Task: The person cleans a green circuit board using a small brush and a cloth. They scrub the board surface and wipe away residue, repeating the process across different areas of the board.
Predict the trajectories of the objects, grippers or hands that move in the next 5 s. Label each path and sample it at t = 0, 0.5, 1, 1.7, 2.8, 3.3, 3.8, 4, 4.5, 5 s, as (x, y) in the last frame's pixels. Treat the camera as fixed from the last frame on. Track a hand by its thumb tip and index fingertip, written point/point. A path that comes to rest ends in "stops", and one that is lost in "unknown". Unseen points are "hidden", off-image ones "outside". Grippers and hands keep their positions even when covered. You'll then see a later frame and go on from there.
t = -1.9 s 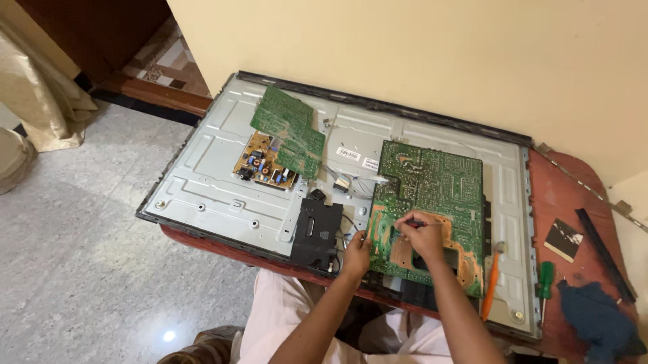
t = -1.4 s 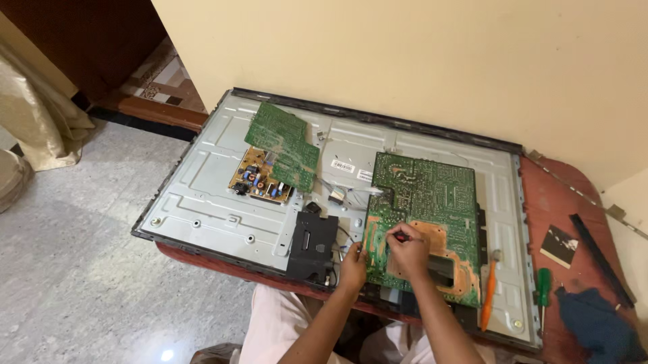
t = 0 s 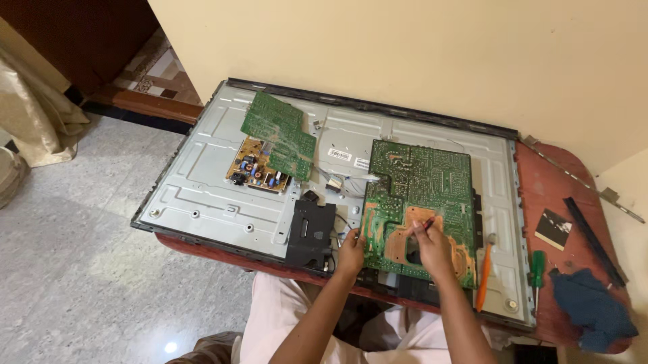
small dark-handled brush tool: (422, 226) (392, 225) hidden hidden hidden hidden hidden hidden hidden (395, 237)
right hand: (416, 224)/(410, 232) (403, 239)/(391, 222) (395, 236)/(386, 225) (401, 235)/(386, 227) (396, 244)/(387, 232) (396, 254)/(383, 237) (396, 263)/(381, 243) (393, 265)/(379, 242) (396, 261)/(382, 243) (399, 236)/(396, 220)

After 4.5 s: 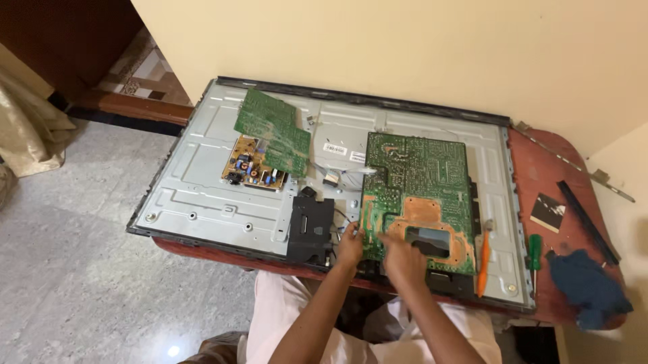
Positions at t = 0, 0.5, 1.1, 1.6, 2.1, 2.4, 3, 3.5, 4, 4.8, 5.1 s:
small dark-handled brush tool: hidden (394, 230) (406, 220) hidden hidden hidden hidden hidden hidden hidden hidden
right hand: (396, 253)/(381, 236) (398, 228)/(394, 212) (397, 221)/(392, 226) (392, 242)/(372, 230) (386, 239)/(373, 228) (387, 243)/(370, 229) (384, 224)/(374, 215) (393, 238)/(380, 227) (393, 233)/(380, 227) (395, 233)/(381, 218) (395, 234)/(379, 219)

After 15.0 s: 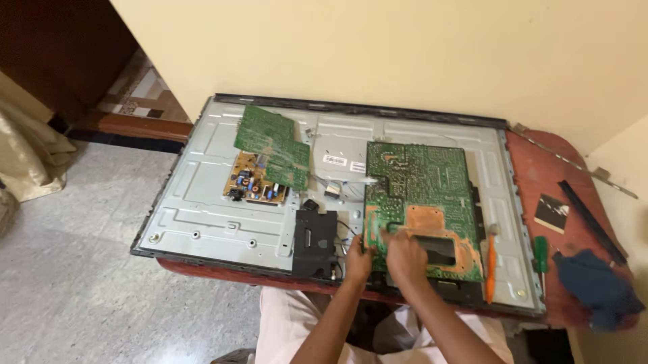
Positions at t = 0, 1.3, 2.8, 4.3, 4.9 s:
orange toothbrush: (491, 264) (491, 264) (491, 264) (481, 231) (357, 246)
left hand: (374, 247)/(369, 237) (376, 242)/(371, 233) (372, 246)/(367, 237) (351, 236)/(362, 236) (342, 243)/(348, 237)
right hand: (394, 239)/(382, 228) (390, 238)/(381, 229) (389, 241)/(380, 232) (469, 258)/(479, 241) (383, 257)/(373, 241)

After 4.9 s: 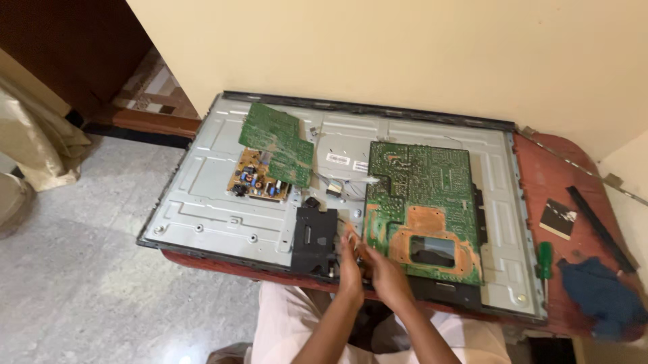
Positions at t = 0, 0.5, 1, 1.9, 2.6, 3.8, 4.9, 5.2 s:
orange toothbrush: (356, 243) (409, 237) (367, 274) (406, 239) (498, 251) (499, 256) stops
left hand: (344, 240)/(351, 235) (327, 246)/(329, 234) (330, 240)/(333, 227) (341, 247)/(336, 233) (372, 246)/(355, 228) (374, 249)/(368, 234) stops
right hand: (383, 255)/(374, 238) (405, 275)/(399, 252) (387, 281)/(382, 263) (406, 271)/(402, 249) (499, 268)/(501, 257) (387, 247)/(377, 237) stops

